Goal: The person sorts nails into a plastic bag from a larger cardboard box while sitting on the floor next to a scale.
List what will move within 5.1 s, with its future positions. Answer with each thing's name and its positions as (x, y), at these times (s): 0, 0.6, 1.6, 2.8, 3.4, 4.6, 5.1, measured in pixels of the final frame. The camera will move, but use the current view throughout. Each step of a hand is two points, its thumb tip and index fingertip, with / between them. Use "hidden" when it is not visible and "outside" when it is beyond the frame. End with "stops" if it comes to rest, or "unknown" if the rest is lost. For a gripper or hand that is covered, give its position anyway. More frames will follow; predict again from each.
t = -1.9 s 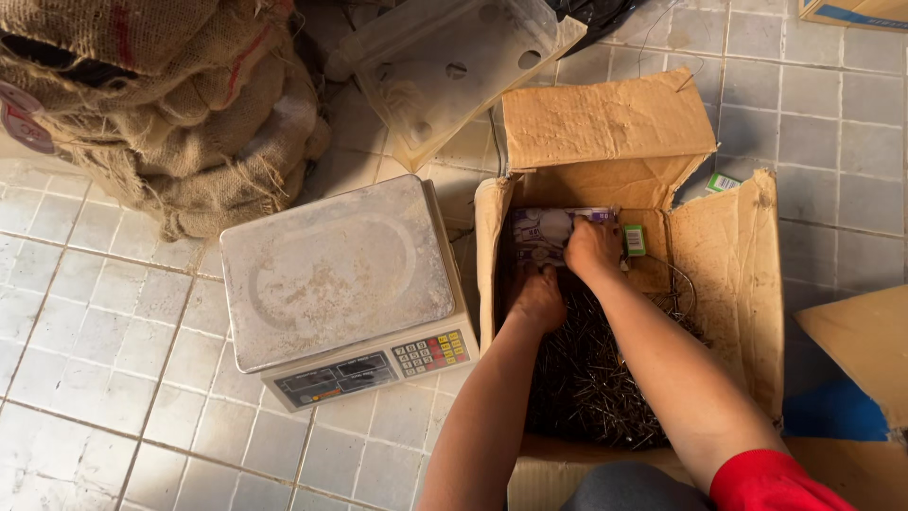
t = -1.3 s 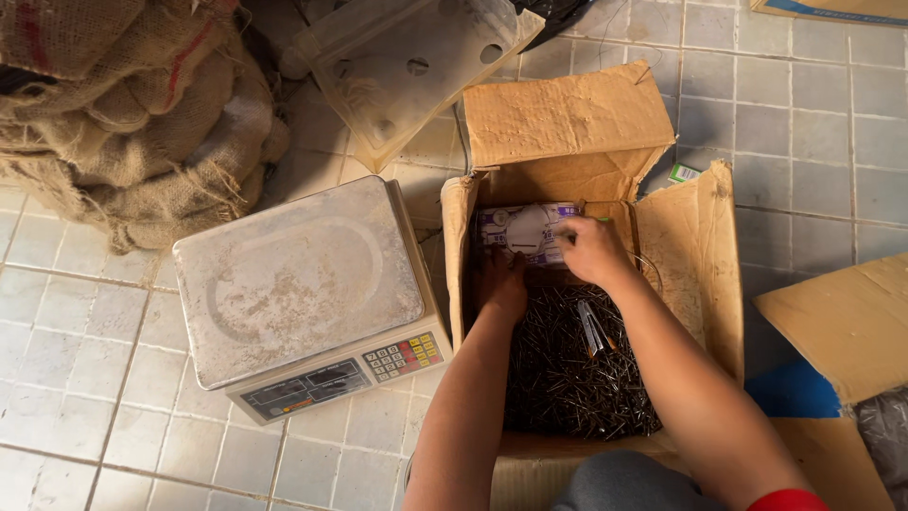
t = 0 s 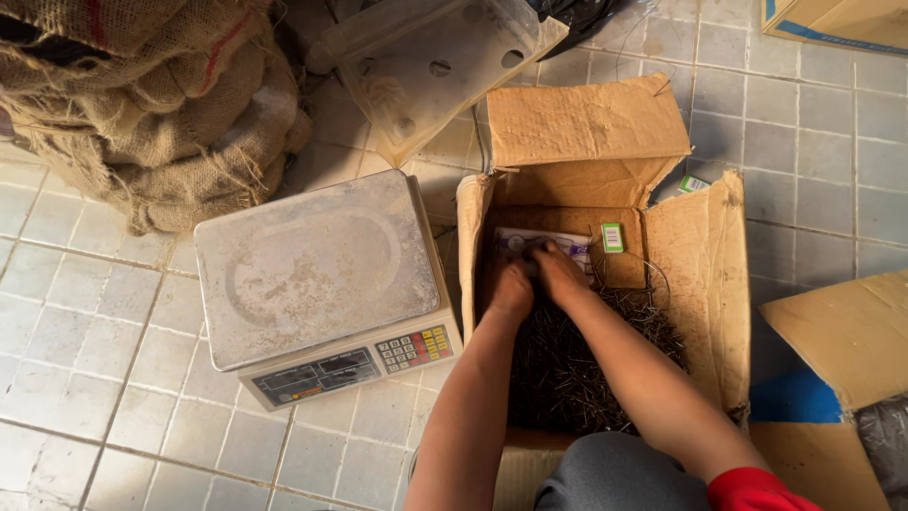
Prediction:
purple and white pack of plastic bags: (542, 253) (556, 259) (554, 265) (551, 264) (548, 264) (555, 252) (561, 262)
left hand: (526, 276)/(521, 266) (518, 272)/(521, 282) (513, 273)/(520, 281) (513, 281)/(509, 271) (518, 271)/(523, 270) (536, 278)/(543, 251) (543, 257)/(554, 262)
right hand: (546, 276)/(530, 264) (548, 294)/(538, 293) (533, 290)/(531, 293) (549, 284)/(539, 280) (577, 294)/(579, 287) (552, 272)/(551, 268) (566, 265)/(573, 262)

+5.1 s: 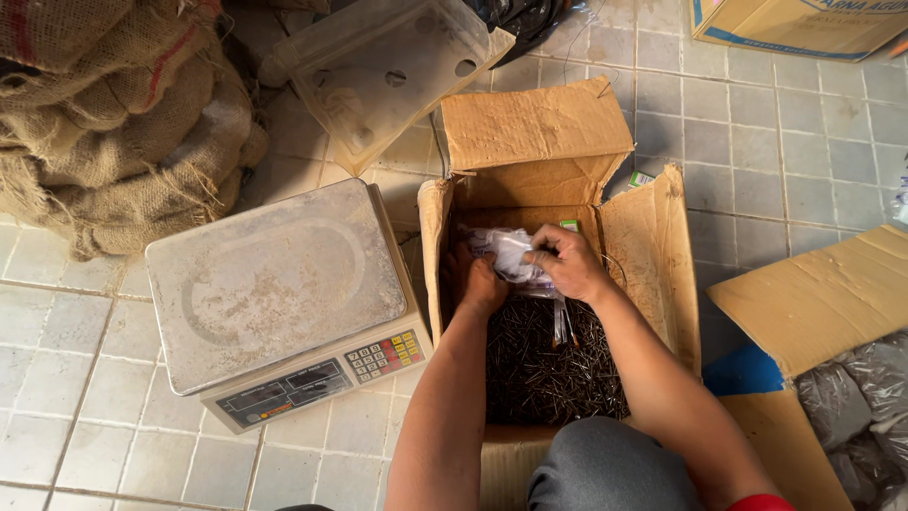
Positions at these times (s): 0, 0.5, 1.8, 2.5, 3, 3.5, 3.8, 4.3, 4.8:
purple and white pack of plastic bags: (511, 260) (514, 270) (507, 257) (537, 437) (537, 437) (537, 437) (537, 437) (537, 437) hidden
translucent plastic bag: (511, 253) (536, 258) (578, 236) (578, 261) (579, 289) (599, 333) (598, 320) (610, 301) (588, 267)
left hand: (502, 257)/(513, 262) (508, 291)/(508, 267) (531, 282)/(508, 254) (551, 208)/(562, 221) (570, 237)/(556, 240) (600, 295)/(574, 290) (585, 287)/(569, 285) (573, 257)/(547, 256) (480, 257)/(499, 247)
right hand: (522, 263)/(528, 260) (562, 247)/(565, 251) (633, 253)/(632, 224) (558, 236)/(558, 211) (564, 264)/(578, 222) (592, 305)/(607, 282) (588, 299)/(595, 284) (613, 290)/(622, 256) (719, 262)/(716, 234)

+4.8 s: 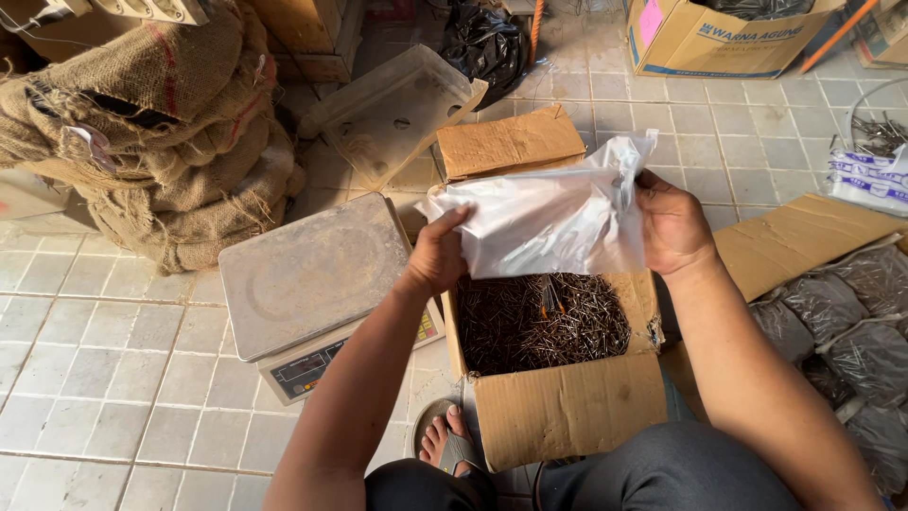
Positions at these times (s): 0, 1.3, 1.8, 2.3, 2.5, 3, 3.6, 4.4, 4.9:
translucent plastic bag: (542, 216) (503, 229) (540, 226) (541, 229) (556, 224) (540, 240) (532, 231) (533, 237) (537, 250)
left hand: (466, 215)/(482, 215) (506, 228)/(506, 207) (523, 203)/(527, 192) (492, 235)/(427, 222) (561, 239)/(539, 221) (533, 232)/(519, 233) (526, 231)/(522, 236) (511, 253)/(498, 243) (532, 251)/(520, 239)
right hand: (627, 199)/(621, 179) (611, 198)/(569, 213) (597, 218)/(560, 217) (597, 236)/(606, 220) (567, 234)/(585, 215) (558, 234)/(563, 224) (546, 228)/(535, 229) (556, 228)/(555, 222) (550, 243)/(550, 246)

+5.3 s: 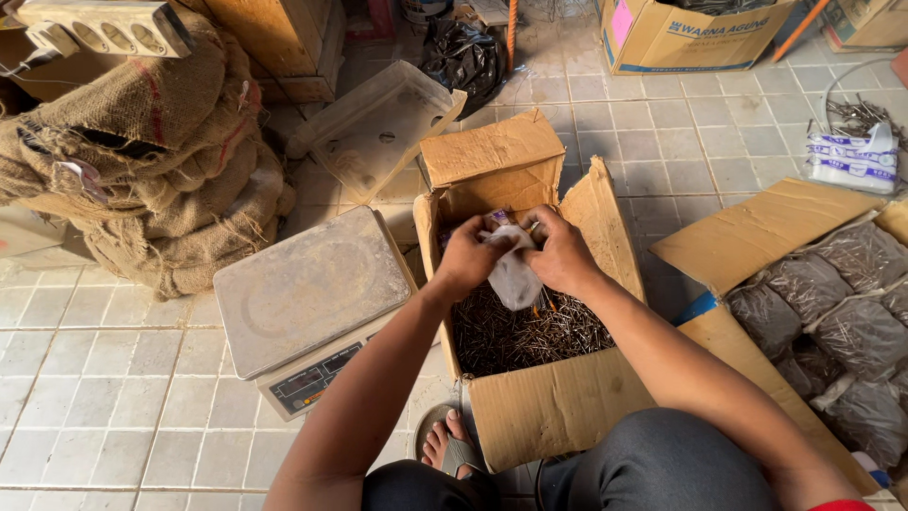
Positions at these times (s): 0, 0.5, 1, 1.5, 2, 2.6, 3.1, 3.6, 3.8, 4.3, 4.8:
translucent plastic bag: (512, 267) (510, 250) (510, 263) (504, 256) (503, 301) (502, 307) (498, 279) (494, 277) (490, 272) (492, 274) (491, 279)
thin bent wire: hidden hidden hidden hidden (569, 243) (531, 254) (557, 241) (543, 245) (546, 243) (552, 236) hidden
left hand: (520, 251)/(511, 243) (490, 247)/(508, 243) (482, 268)/(500, 267) (474, 279)/(484, 268) (496, 328)/(482, 313) (491, 326)/(480, 317) (491, 308)/(478, 283) (484, 304)/(480, 278) (480, 300)/(475, 275) (479, 299)/(479, 279) (478, 304)/(480, 286)
right hand: (521, 259)/(523, 237) (530, 260)/(521, 265) (538, 284)/(526, 266) (551, 214)/(547, 219) (533, 296)/(548, 313) (527, 265)/(534, 261) (525, 312)/(541, 285) (507, 316)/(526, 284) (515, 321)/(518, 295) (529, 328)/(523, 311) (551, 328)/(532, 320)

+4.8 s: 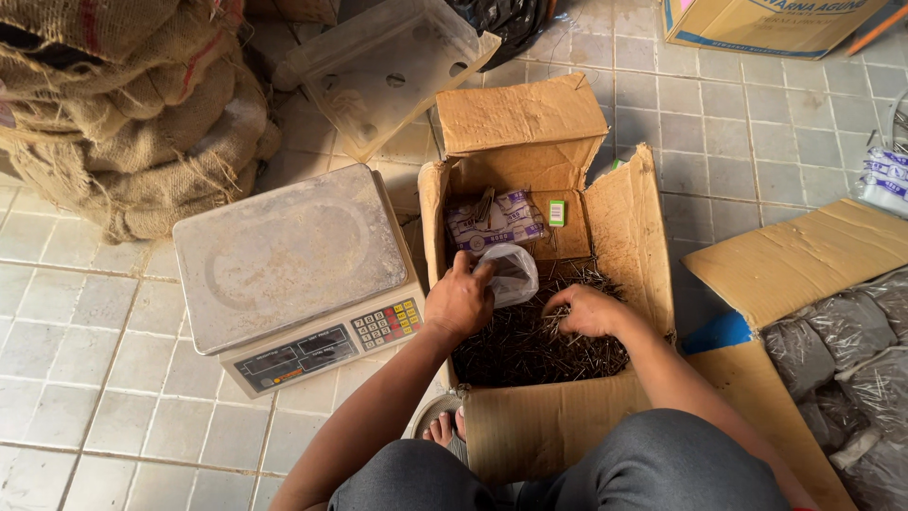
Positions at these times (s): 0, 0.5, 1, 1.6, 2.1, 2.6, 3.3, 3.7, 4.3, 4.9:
translucent plastic bag: (506, 274) (501, 267) (502, 267) (502, 268) (503, 269) (496, 257) (499, 252) (508, 267) (512, 275) (505, 282)
thin bent wire: hidden hidden hidden hidden (604, 230) (576, 205) (581, 219) stops
handful of nails: hidden hidden hidden hidden hidden hidden hidden hidden (542, 318) (526, 289)
left hand: (488, 301)/(493, 279) (486, 295)/(485, 268) (486, 297)/(485, 270) (486, 297)/(485, 268) (486, 298)/(486, 267) (483, 288)/(474, 255) (487, 283)/(486, 254) (495, 297)/(493, 263) (510, 327)/(493, 280) (506, 330)/(493, 289)
right hand: (568, 340)/(546, 325) (585, 331)/(564, 314) (566, 314)/(565, 298) (578, 330)/(577, 308) (607, 242)/(608, 238) (538, 253)/(547, 239) (483, 319)/(499, 285) (481, 328)/(493, 303) (541, 350)/(533, 333) (530, 291)/(527, 280)

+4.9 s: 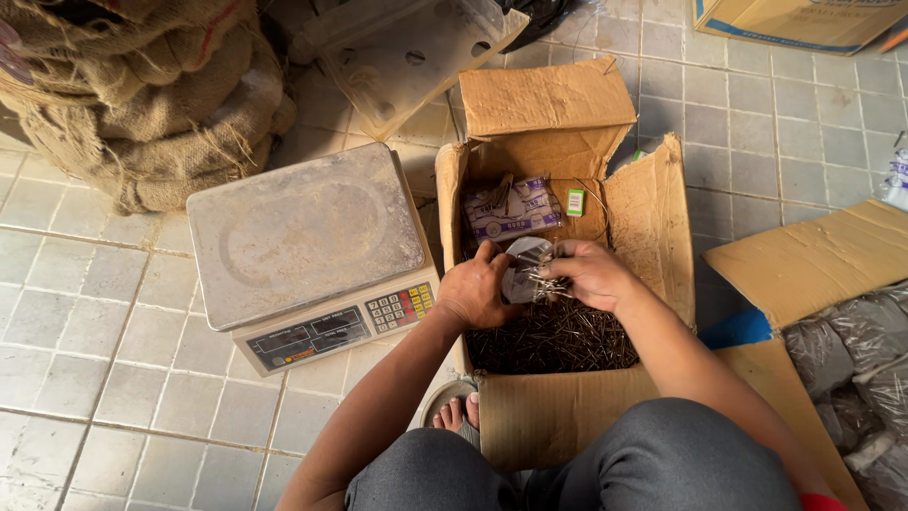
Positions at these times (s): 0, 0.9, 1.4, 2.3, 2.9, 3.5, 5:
translucent plastic bag: (525, 268) (523, 264) (522, 269) (518, 266) (519, 271) (508, 255) (551, 252)
handful of nails: hidden hidden hidden (550, 318) (564, 294) (511, 277) hidden
left hand: (524, 317)/(512, 275) (509, 287)/(502, 274) (509, 288)/(508, 272) (499, 283)/(502, 272) (501, 286)/(496, 281) (500, 283)/(497, 277) (519, 240)/(517, 247)
right hand: (548, 278)/(545, 268) (521, 336)/(530, 309) (544, 343)/(547, 333) (565, 341)/(545, 316) (573, 312)/(563, 298) (503, 276)/(498, 265) (582, 250)/(579, 250)

